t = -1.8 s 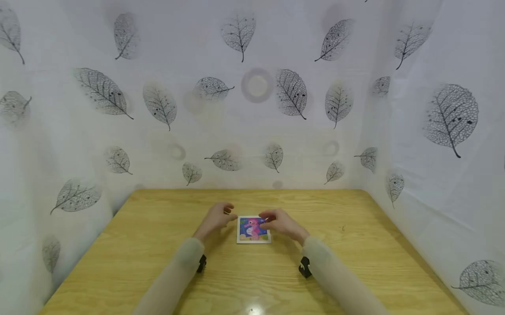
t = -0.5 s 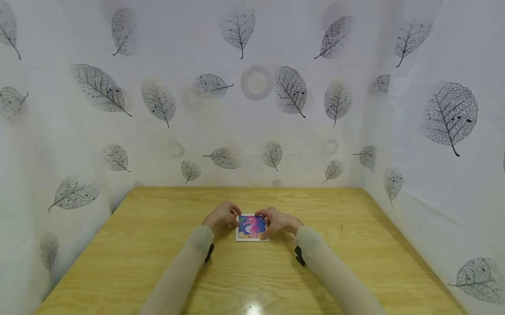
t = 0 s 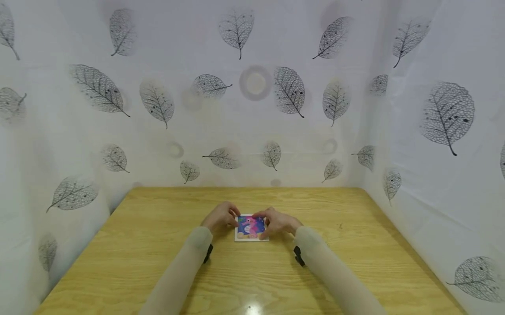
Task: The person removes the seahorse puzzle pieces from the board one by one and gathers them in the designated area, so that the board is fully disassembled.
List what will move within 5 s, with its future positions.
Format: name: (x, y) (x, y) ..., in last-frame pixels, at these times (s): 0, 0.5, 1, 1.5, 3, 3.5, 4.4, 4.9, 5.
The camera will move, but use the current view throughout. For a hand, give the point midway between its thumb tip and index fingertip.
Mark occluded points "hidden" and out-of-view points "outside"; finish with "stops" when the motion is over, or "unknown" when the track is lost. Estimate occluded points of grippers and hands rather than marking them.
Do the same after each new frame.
blue and teal corner puzzle piece: (241, 220) (241, 219) (242, 219) (240, 218) (227, 214) (208, 213) (188, 213) (182, 215) (182, 216)
left hand: (239, 221) (240, 222) (240, 222) (241, 220) (226, 211) (207, 210) (187, 211) (180, 214) (179, 214)

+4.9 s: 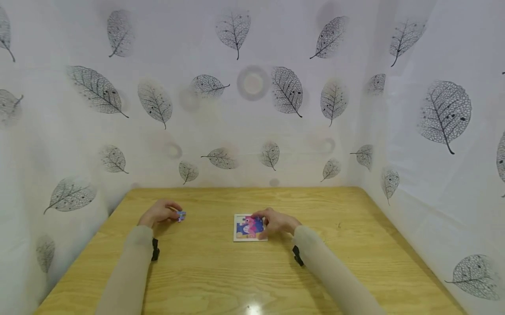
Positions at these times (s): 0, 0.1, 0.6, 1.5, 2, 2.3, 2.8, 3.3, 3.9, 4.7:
left hand: (178, 214) (178, 215) (178, 216) (182, 217) (182, 215) (182, 208) (195, 206) (213, 210) (231, 218) (242, 218)

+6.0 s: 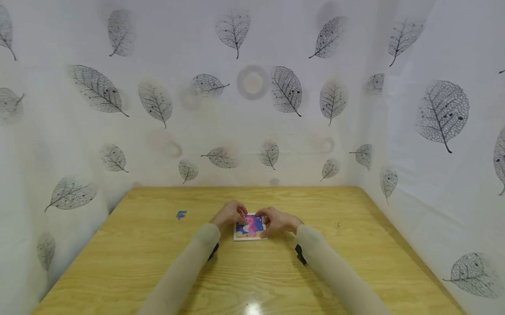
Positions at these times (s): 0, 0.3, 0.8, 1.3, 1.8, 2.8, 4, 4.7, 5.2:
pink seahorse head puzzle piece: (250, 219) (250, 218) (250, 217) (250, 216) (248, 215) (227, 211) (201, 208) (200, 213) (200, 214)
left hand: (247, 220) (247, 220) (248, 220) (248, 218) (247, 215) (226, 209) (199, 205) (199, 213) (199, 215)

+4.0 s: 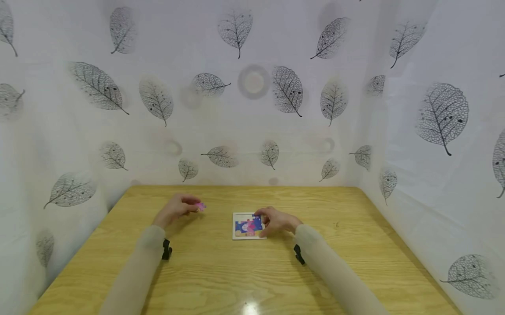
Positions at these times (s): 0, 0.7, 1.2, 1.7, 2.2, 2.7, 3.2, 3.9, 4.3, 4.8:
left hand: (199, 204) (199, 212) (198, 214) (198, 215) (196, 216) (197, 215) (203, 202) (227, 207) (240, 213) (251, 219)

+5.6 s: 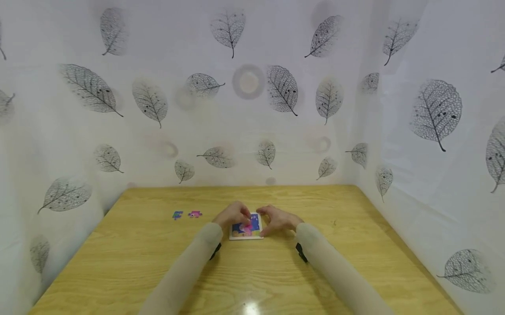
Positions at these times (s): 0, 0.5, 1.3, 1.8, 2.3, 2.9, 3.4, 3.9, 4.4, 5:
dark blue corner puzzle piece: (255, 218) (254, 217) (254, 215) (251, 212) (245, 207) (234, 204) (220, 204) (213, 214) stops
left hand: (250, 222) (251, 222) (253, 217) (251, 211) (244, 205) (230, 202) (218, 202) (211, 213) (209, 214) (213, 208)

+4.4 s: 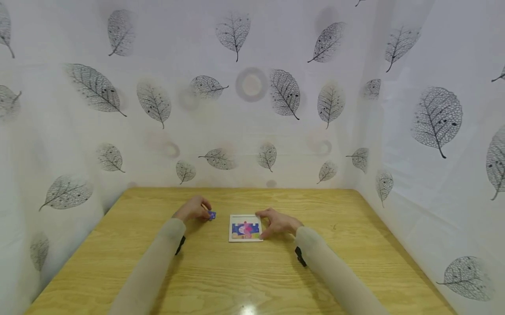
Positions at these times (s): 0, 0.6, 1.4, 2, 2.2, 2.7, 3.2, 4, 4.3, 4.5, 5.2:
left hand: (210, 215) (213, 209) (229, 221) (238, 228) stops

